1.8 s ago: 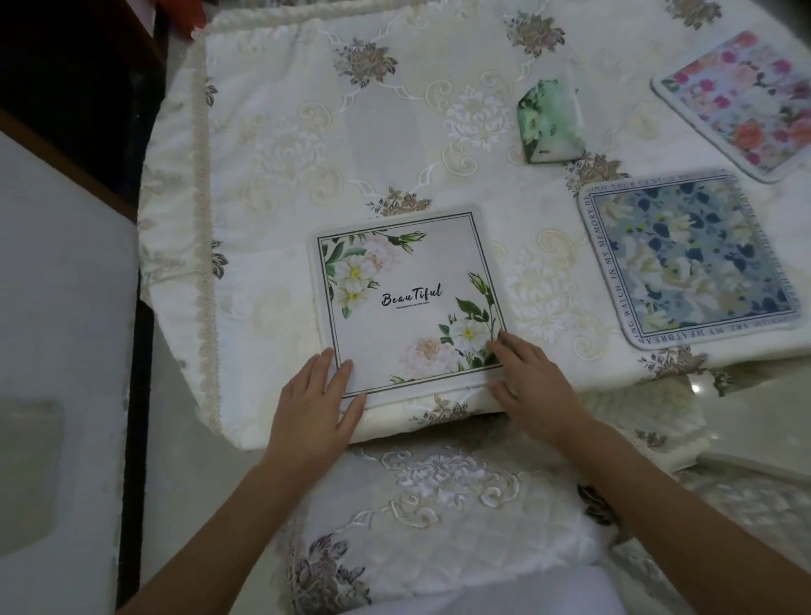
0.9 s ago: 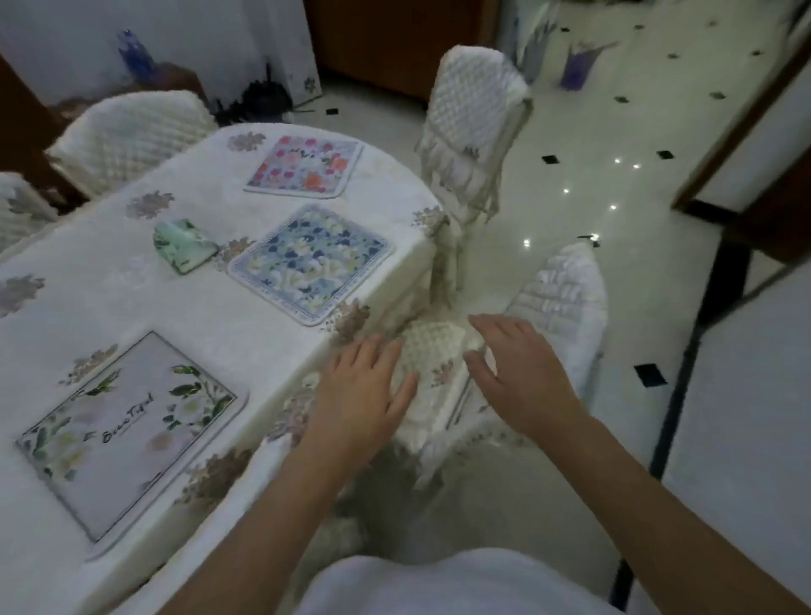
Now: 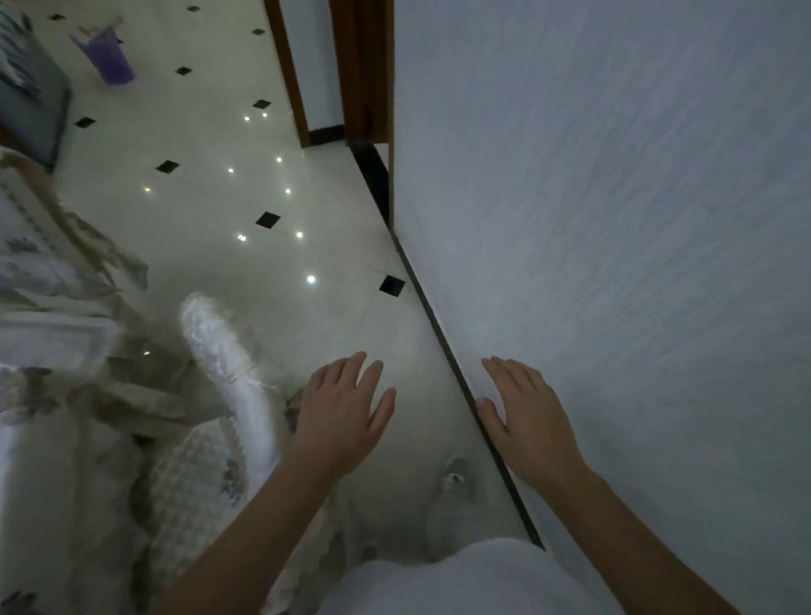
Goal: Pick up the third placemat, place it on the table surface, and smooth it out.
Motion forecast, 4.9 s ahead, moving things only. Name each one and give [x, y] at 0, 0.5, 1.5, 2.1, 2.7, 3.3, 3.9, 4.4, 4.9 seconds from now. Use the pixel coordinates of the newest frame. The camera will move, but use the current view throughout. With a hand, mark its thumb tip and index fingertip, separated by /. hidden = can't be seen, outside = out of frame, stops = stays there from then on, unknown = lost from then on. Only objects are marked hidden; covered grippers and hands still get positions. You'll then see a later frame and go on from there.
left hand: [388, 391]/[374, 372] [336, 302]/[318, 302] [249, 129]/[238, 136] [131, 118]/[121, 134] [69, 74]/[61, 86] outside outside outside outside
right hand: [482, 395]/[487, 365] [384, 269]/[380, 254] [297, 118]/[299, 121] [150, 89]/[144, 91] [108, 66]/[112, 72] outside outside outside outside

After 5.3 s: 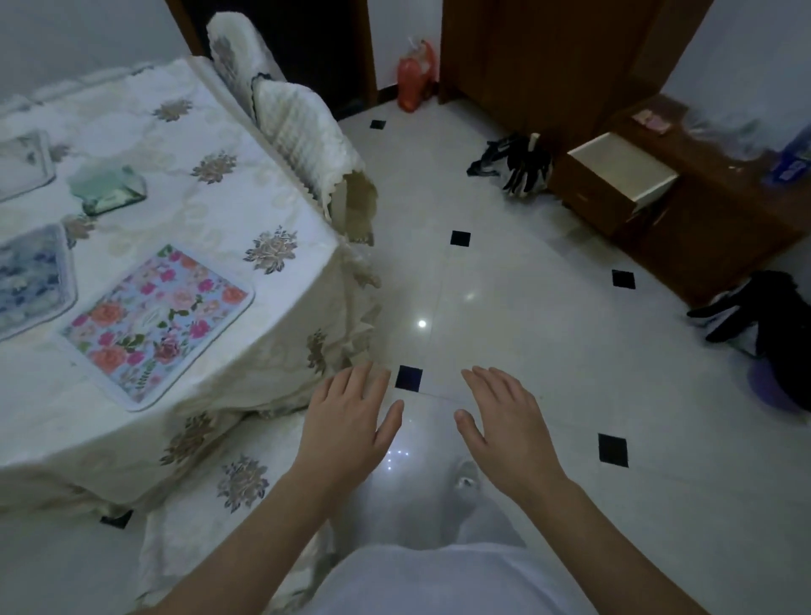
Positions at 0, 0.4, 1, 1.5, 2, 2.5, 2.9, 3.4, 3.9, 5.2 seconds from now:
pink floral placemat: [157, 318] [157, 318] [157, 318] [145, 314] [177, 289] [366, 180] [474, 160] [494, 104] [464, 68] [302, 6]
left hand: [393, 403]/[378, 379] [306, 344]/[287, 337] [136, 328]/[130, 337] [96, 339]/[92, 350] [118, 314]/[113, 312] [312, 182]/[306, 171] [426, 144]/[425, 135] [453, 90]/[454, 81] [428, 60]/[426, 54] [273, 1]/outside
right hand: [462, 407]/[467, 370] [359, 305]/[354, 287] [200, 284]/[195, 268] [201, 281]/[202, 270] [220, 240]/[209, 224] [430, 156]/[422, 139] [542, 162]/[541, 145] [556, 103]/[557, 91] [513, 62]/[510, 52] outside

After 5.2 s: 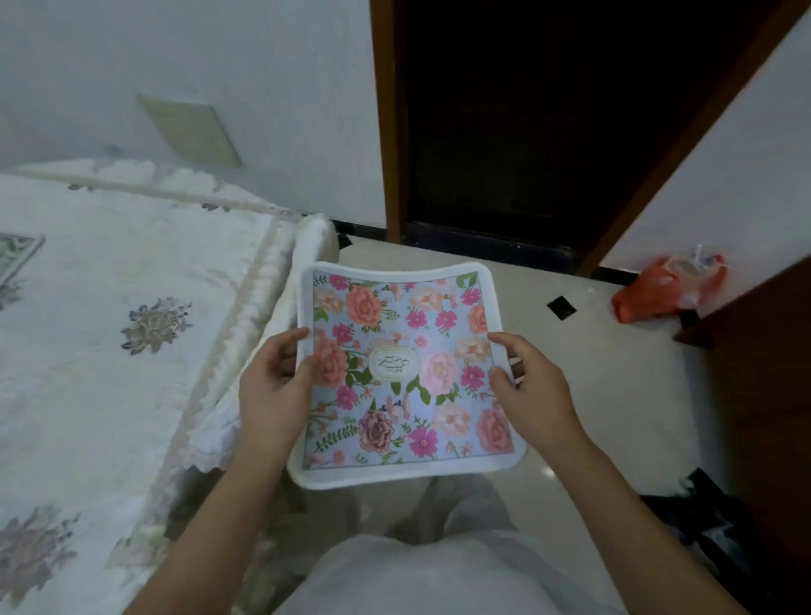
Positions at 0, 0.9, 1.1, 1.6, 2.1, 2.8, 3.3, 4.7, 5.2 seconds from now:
pink floral placemat: [394, 363] [177, 276] [149, 269] [131, 283] [139, 319] [146, 325] stops
left hand: [317, 352]/[311, 333] [99, 333]/[77, 334] [69, 322]/[46, 325] [67, 330]/[47, 337] [105, 374]/[83, 378] [85, 326]/[71, 322] [54, 353]/[48, 351] [108, 388]/[79, 390] [117, 386]/[85, 390]
right hand: [495, 365]/[489, 336] [245, 210]/[221, 198] [220, 207]/[195, 195] [175, 224]/[150, 222] [171, 254]/[150, 255] [225, 266]/[212, 262] [186, 260]/[166, 259] [189, 271]/[166, 266] [185, 268]/[162, 265]

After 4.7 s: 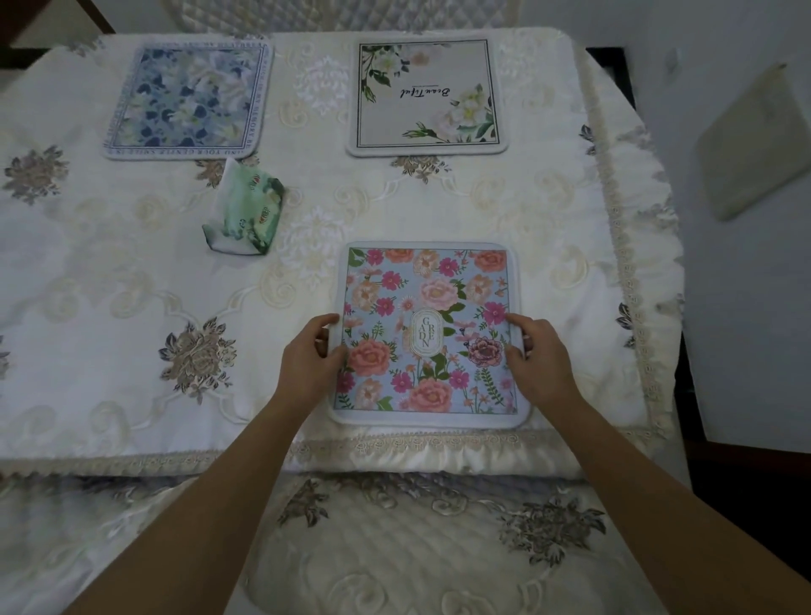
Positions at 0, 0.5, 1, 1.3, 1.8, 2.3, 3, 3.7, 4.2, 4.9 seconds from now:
left hand: [344, 345]/[337, 317] [348, 352]/[339, 321] [379, 294]/[372, 269] [407, 288]/[402, 262] [412, 287]/[405, 261] [372, 288]/[365, 263] [383, 279]/[376, 255] [360, 397]/[349, 365] [427, 464]/[425, 429] [400, 462]/[396, 427]
right hand: [511, 345]/[509, 314] [513, 339]/[508, 308] [483, 284]/[483, 257] [439, 290]/[439, 260] [429, 283]/[428, 255] [479, 285]/[478, 256] [465, 275]/[467, 247] [506, 393]/[512, 356] [446, 447]/[439, 401] [460, 465]/[451, 418]

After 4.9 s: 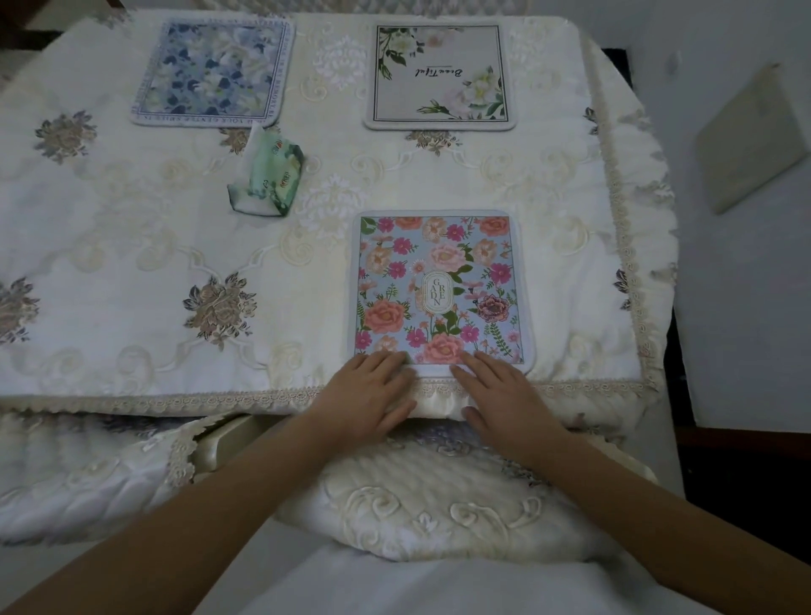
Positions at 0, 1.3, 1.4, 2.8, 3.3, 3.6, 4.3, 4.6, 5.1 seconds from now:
left hand: [411, 400]/[407, 373] [375, 301]/[366, 284] [375, 286]/[366, 268] [372, 272]/[363, 250] [359, 366]/[354, 338] [405, 386]/[404, 362] [404, 395]/[401, 372] [415, 403]/[410, 382] [372, 362]/[368, 343]
right hand: [466, 408]/[458, 368] [502, 305]/[509, 276] [501, 288]/[508, 259] [492, 272]/[498, 245] [518, 380]/[518, 341] [469, 397]/[464, 362] [472, 405]/[464, 370] [469, 406]/[458, 373] [516, 368]/[513, 334]

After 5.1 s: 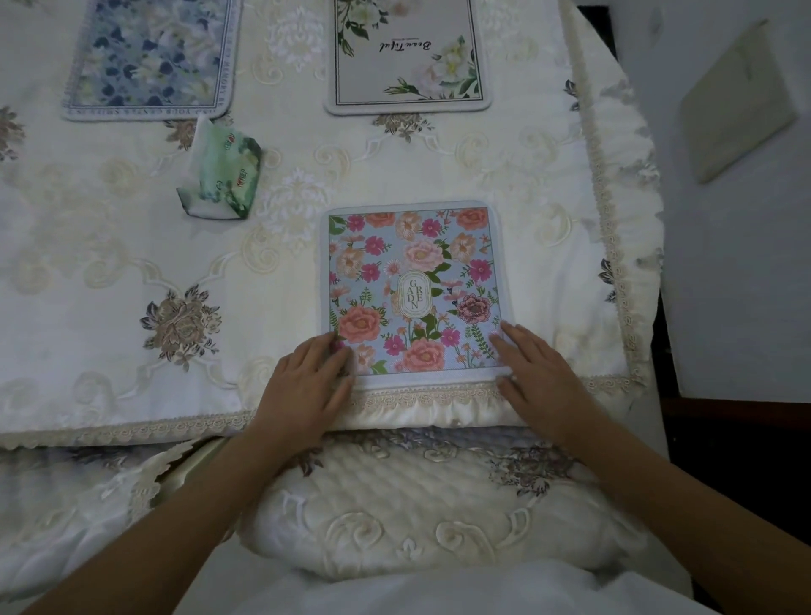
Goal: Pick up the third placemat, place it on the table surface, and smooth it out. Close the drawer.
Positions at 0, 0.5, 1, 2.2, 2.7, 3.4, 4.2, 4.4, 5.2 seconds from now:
left hand: [348, 377]/[344, 354] [364, 260]/[354, 242] [382, 243]/[373, 221] [355, 370]/[341, 354] [405, 466]/[376, 429] outside outside outside outside
right hand: [499, 373]/[495, 336] [464, 258]/[467, 229] [434, 240]/[437, 212] [486, 392]/[500, 349] [539, 440]/[535, 398] outside outside outside outside

